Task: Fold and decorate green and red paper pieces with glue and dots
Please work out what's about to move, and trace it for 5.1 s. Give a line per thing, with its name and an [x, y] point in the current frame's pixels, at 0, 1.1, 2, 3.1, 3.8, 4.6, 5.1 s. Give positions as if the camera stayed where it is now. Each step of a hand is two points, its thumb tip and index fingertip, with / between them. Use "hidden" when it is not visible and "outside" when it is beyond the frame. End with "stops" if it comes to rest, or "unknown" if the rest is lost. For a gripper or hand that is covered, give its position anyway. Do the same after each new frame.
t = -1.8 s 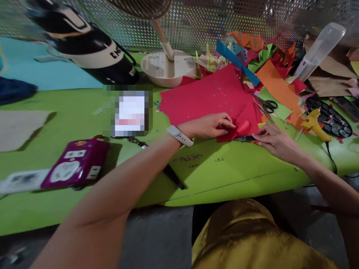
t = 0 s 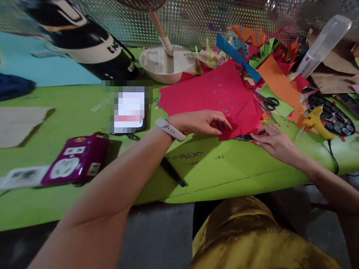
orange utility knife: [251, 138] [248, 154] stops
red paper piece with pointed folds: [242, 120] [240, 122] [245, 125] [245, 112] [240, 127] stops
red rectangular paper strip: [240, 129] [246, 129] [284, 94] [288, 95] stops
left hand: [222, 134]/[230, 132] [229, 138]/[229, 125] [239, 130]/[233, 121] [235, 121]/[232, 121] [233, 137]/[232, 138] [212, 129]/[205, 133] [248, 175]/[248, 137]
right hand: [257, 140]/[248, 138] [253, 141]/[249, 137] [295, 91]/[296, 80] [255, 123]/[247, 123] [245, 138]/[246, 139] [247, 134]/[250, 136] [247, 134]/[251, 136]

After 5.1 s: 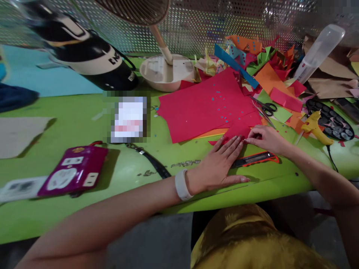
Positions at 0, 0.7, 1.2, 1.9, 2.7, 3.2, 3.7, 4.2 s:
left hand: [247, 183]/[246, 143] [247, 173]/[243, 138] [246, 174]/[243, 138] [245, 173]/[242, 138] [244, 171]/[242, 138] [246, 170]/[242, 138] [244, 170]/[241, 140] [245, 170]/[239, 141]
right hand: [246, 140]/[249, 142] [243, 135]/[246, 137] [248, 135]/[249, 137] [255, 134]/[257, 137] [262, 133]/[265, 136] [262, 133]/[266, 135] [243, 165]/[238, 141] [243, 174]/[237, 142]

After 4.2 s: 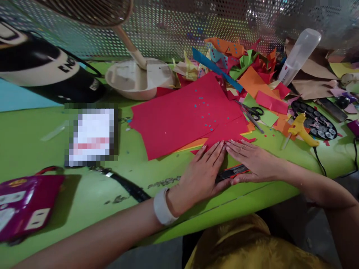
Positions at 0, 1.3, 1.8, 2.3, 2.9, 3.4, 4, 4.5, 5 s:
left hand: [234, 180]/[226, 149] [235, 185]/[222, 146] [234, 186]/[227, 147] [237, 186]/[228, 148] [237, 187]/[227, 147] [235, 187]/[228, 147] [234, 182]/[227, 147] [234, 148]/[221, 154] [230, 150]/[213, 159]
right hand: [232, 185]/[224, 150] [232, 181]/[225, 150] [236, 176]/[237, 144] [245, 142]/[254, 140] [224, 149]/[234, 149] [242, 147]/[254, 145] [230, 147]/[243, 146] stops

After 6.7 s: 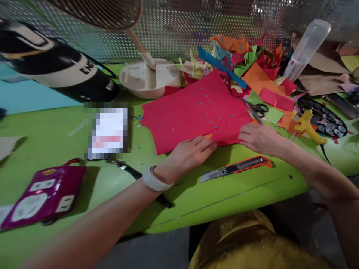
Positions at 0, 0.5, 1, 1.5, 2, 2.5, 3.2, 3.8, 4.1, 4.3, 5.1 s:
red paper piece with pointed folds: [227, 134] [228, 135] [231, 134] [232, 136] [233, 139] [229, 134] [224, 140] [222, 140] [222, 141] [222, 140] [226, 140]
right hand: [241, 141]/[241, 143] [240, 139]/[241, 142] [240, 139]/[241, 142] [242, 140]/[242, 142] [252, 135]/[252, 138] [234, 174]/[228, 147] [236, 176]/[229, 149] [238, 173]/[228, 148] [238, 172]/[228, 148] [238, 172]/[227, 148] [236, 175]/[229, 148]

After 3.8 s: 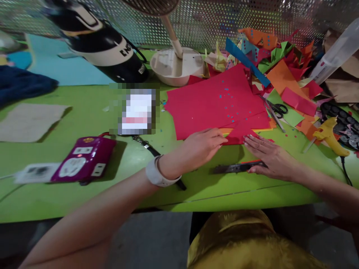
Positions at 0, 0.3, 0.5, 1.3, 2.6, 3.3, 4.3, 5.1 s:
red paper piece with pointed folds: [237, 136] [237, 136] [237, 136] [240, 136] [238, 137] [243, 137] [246, 136] [238, 138]
left hand: [221, 145]/[228, 143] [217, 147]/[230, 138] [216, 145]/[229, 140] [237, 177]/[239, 140] [216, 182]/[223, 144] [214, 177]/[221, 145] [253, 147]/[236, 152] [217, 142]/[195, 151]
right hand: [249, 170]/[242, 144] [248, 170]/[242, 145] [249, 170]/[241, 144] [247, 173]/[242, 144] [235, 146]/[249, 151] [265, 145]/[281, 148] [248, 144]/[264, 147] [249, 143]/[260, 142]

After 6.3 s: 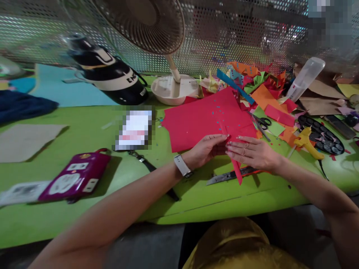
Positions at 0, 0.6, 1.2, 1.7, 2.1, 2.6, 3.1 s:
red paper piece with pointed folds: [233, 153] [235, 145] [236, 144] [236, 143] [233, 137] [233, 139] [235, 140]
left hand: [229, 137]/[229, 141] [232, 141]/[230, 145] [233, 148]/[239, 145] [234, 142]/[236, 145] [227, 135]/[231, 137] [229, 136]/[231, 138] [231, 139]/[232, 139]
right hand: [240, 159]/[225, 158] [237, 155]/[230, 157] [235, 149]/[237, 147] [234, 148]/[236, 145] [237, 141]/[240, 133] [236, 141]/[236, 140] [237, 141]/[236, 141]

